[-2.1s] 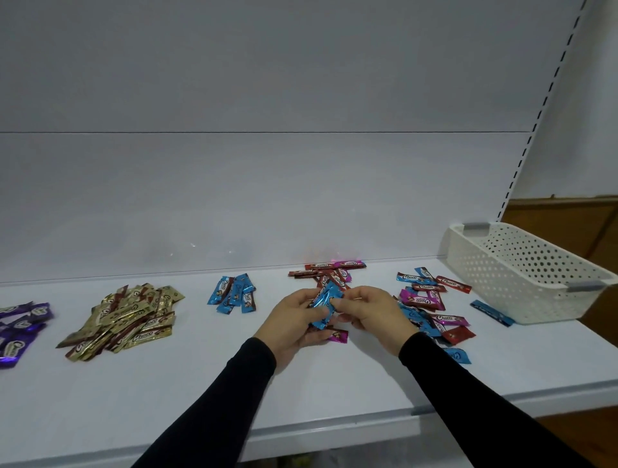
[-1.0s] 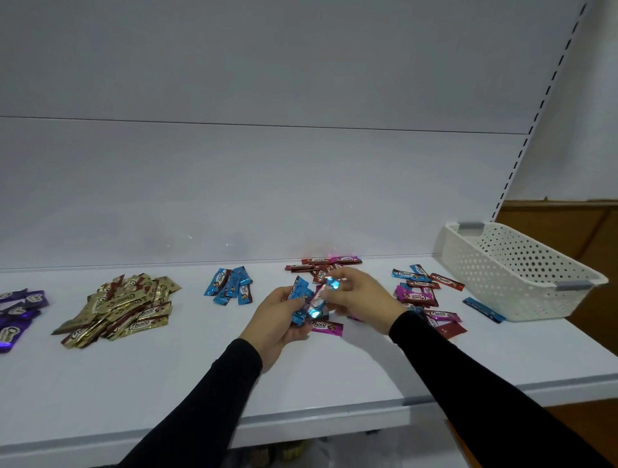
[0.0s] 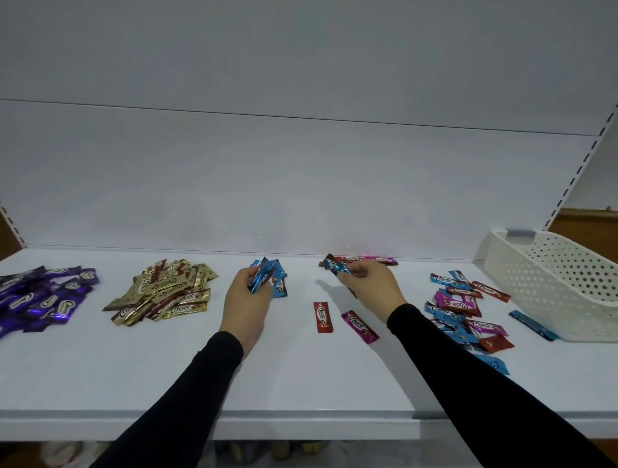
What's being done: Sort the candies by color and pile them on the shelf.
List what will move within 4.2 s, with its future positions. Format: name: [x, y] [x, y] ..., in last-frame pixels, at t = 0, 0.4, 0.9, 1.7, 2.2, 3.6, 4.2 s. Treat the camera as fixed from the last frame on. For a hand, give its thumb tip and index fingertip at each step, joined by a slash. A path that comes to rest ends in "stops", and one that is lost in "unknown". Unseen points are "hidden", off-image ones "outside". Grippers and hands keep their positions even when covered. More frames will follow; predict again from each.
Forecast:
blue candy: [336, 265] [271, 295] stops
bunch of blue candies: hidden hidden hidden hidden hidden [402, 325] [371, 321]
blue candy: [492, 364] [492, 364] [492, 364] [492, 364] [492, 364] hidden [446, 364]
left hand: [268, 286]/[267, 270] [253, 286]/[257, 280] [288, 290]/[288, 276] [405, 316]/[403, 314] [393, 293]/[402, 287] [403, 311]/[406, 304] [367, 306]/[371, 298]
right hand: [340, 271]/[340, 271] [274, 283]/[275, 291] [349, 293]/[348, 286] [453, 338]/[450, 320] [454, 320]/[448, 309] [458, 349]/[446, 346] [429, 353]/[419, 316]

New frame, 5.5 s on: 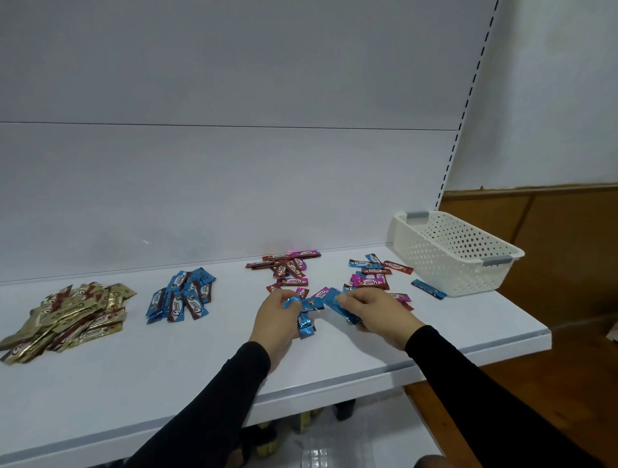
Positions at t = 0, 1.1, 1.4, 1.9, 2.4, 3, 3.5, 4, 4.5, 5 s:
bunch of blue candies: [305, 314] [301, 305] [295, 307] [283, 308] [253, 303] [197, 283] hidden hidden hidden hidden
small bunch of blue candies: hidden [338, 297] [326, 306] [323, 311] [308, 311] [220, 294] hidden hidden hidden hidden
blue candy: [429, 290] [429, 290] [429, 290] [429, 290] [429, 290] [429, 290] [429, 290] [425, 292] [422, 294] [414, 296]
blue candy: hidden hidden hidden hidden hidden [371, 308] [371, 308] [371, 308] [371, 317] [358, 319]
left hand: [296, 299]/[299, 294] [298, 298]/[293, 287] [291, 298]/[286, 288] [279, 300]/[273, 291] [250, 294]/[242, 282] [192, 279]/[184, 261] [218, 273]/[213, 259] [346, 294]/[347, 286] [363, 313]/[361, 318] [350, 318]/[354, 313]
right hand: [339, 294]/[335, 301] [345, 299]/[346, 300] [337, 305]/[335, 311] [322, 316]/[319, 301] [292, 311]/[303, 303] [209, 285]/[223, 282] [246, 285]/[251, 270] [407, 290]/[409, 283] [428, 302]/[430, 311] [428, 290]/[421, 292]

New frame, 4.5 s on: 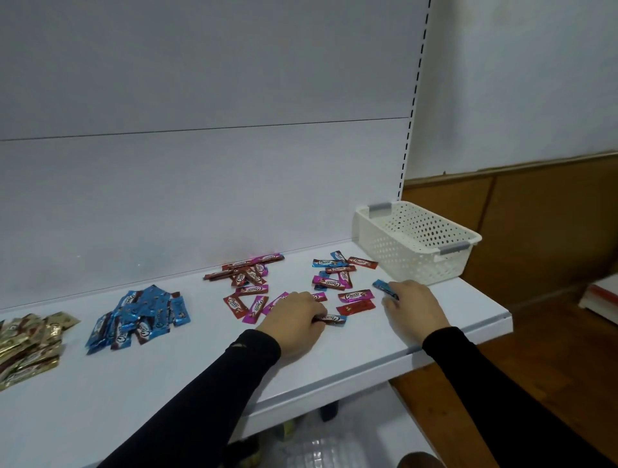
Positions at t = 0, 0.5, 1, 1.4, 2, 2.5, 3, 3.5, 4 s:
blue candy: [385, 289] [377, 292] [315, 295] hidden hidden hidden hidden hidden hidden
blue candy: [331, 319] [316, 324] [309, 306] hidden hidden hidden hidden hidden hidden
bunch of blue candies: hidden hidden hidden [283, 278] [274, 273] [273, 271] [271, 271] [270, 271] [154, 279]
blue candy: hidden hidden hidden [320, 274] [304, 269] [278, 270] hidden hidden hidden
blue candy: [328, 263] [328, 263] [328, 263] [328, 263] hidden hidden [330, 253] [322, 251] [213, 275]
left hand: [322, 316]/[322, 322] [308, 324]/[313, 318] [307, 286]/[313, 291] [281, 267]/[283, 267] [271, 264]/[272, 263] [271, 265]/[271, 262] [268, 261]/[265, 258] [267, 261]/[263, 259] [156, 274]/[151, 268]
right hand: [390, 297]/[393, 306] [387, 285]/[382, 288] [316, 286]/[312, 286] [325, 282]/[327, 297] [305, 269]/[311, 270] [296, 257]/[297, 260] [324, 249]/[332, 246] [319, 250]/[325, 248] [209, 275]/[217, 271]

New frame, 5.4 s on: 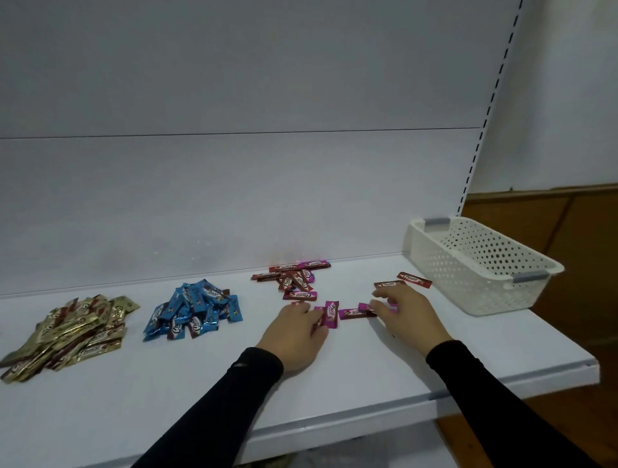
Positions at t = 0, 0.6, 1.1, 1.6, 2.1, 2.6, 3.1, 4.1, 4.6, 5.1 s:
blue candy: hidden hidden hidden hidden [328, 269] [334, 270] [322, 258] [227, 251] [182, 288] hidden
blue candy: hidden hidden hidden [328, 273] [328, 273] [328, 273] [328, 273] [284, 268] [202, 301] hidden
left hand: [323, 324]/[319, 325] [305, 278]/[303, 274] [298, 282]/[296, 271] [315, 273]/[313, 265] [315, 264]/[313, 266] [326, 270]/[325, 273] [318, 264]/[317, 259] [222, 255]/[223, 251] [173, 285]/[172, 284] [257, 283]/[262, 280]
right hand: [373, 303]/[373, 295] [320, 280]/[316, 278] [321, 285]/[316, 277] [333, 270]/[326, 260] [345, 273]/[341, 268] [338, 276]/[347, 278] [339, 275]/[346, 271] [298, 261]/[297, 260] [218, 286]/[219, 278] [302, 282]/[300, 277]

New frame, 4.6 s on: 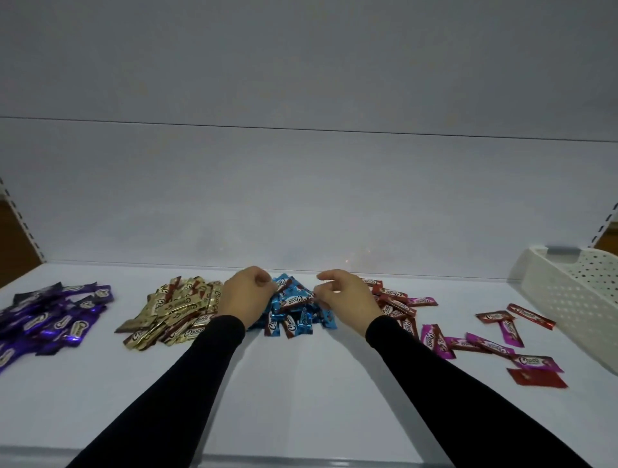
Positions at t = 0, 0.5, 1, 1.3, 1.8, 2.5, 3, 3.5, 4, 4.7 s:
blue candy: hidden [376, 293] [382, 304] [390, 305] [311, 270] [294, 305] stops
bunch of red candies: hidden hidden hidden hidden hidden [376, 325] [392, 336] [393, 336] [384, 327] [371, 328]
red candy: hidden hidden hidden hidden hidden hidden [412, 321] [414, 317] [433, 307] hidden
left hand: [272, 281]/[270, 279] [352, 291]/[354, 288] [360, 290]/[365, 290] [388, 311]/[381, 305] [306, 266]/[310, 263] [365, 320]/[362, 327] [392, 320]/[389, 325] [397, 342]/[389, 334] [383, 326]/[377, 330] [373, 321]/[376, 321]
right hand: [316, 288]/[316, 280] [400, 298]/[394, 291] [385, 303]/[386, 300] [393, 309]/[396, 309] [354, 306]/[355, 292] [420, 329]/[423, 306] [436, 328]/[436, 316] [406, 333]/[431, 340] [429, 311]/[431, 311] [417, 342]/[410, 334]

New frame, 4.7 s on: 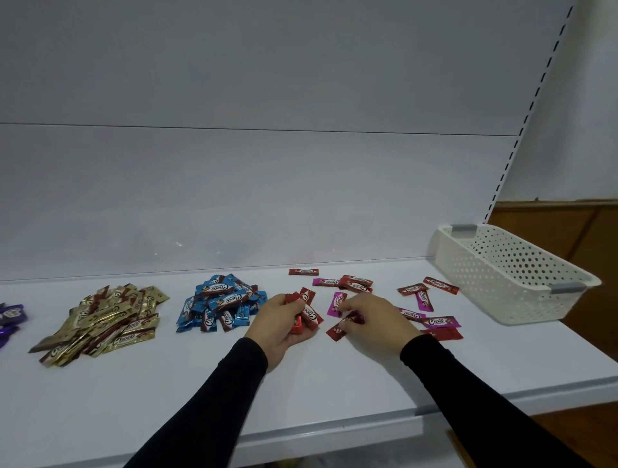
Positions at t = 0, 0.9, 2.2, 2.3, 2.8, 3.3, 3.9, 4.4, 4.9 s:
bunch of red candies: [303, 311] [310, 293] [311, 281] [307, 276] [313, 274] [308, 274] [328, 279] stops
red candy: [342, 327] [317, 290] hidden hidden hidden hidden hidden hidden hidden
red candy: [303, 272] [303, 272] [325, 275] [335, 264] [340, 277] [359, 277] [352, 279] hidden hidden
red candy: [441, 286] [441, 286] [441, 286] [441, 286] [441, 286] [441, 286] [441, 286] [421, 284] [401, 282]
left hand: [304, 304]/[307, 304] [311, 287]/[314, 286] [309, 279]/[311, 274] [309, 275]/[310, 270] [317, 269]/[317, 265] [313, 268]/[310, 267] [327, 267]/[329, 270] [333, 279]/[334, 276] [332, 278]/[333, 275]
right hand: [343, 317]/[337, 311] [322, 283]/[320, 293] [328, 281]/[323, 280] [338, 273]/[335, 273] [346, 265]/[345, 270] [355, 280]/[362, 289] [350, 274]/[342, 276] [401, 270]/[405, 264] [397, 279]/[399, 278]

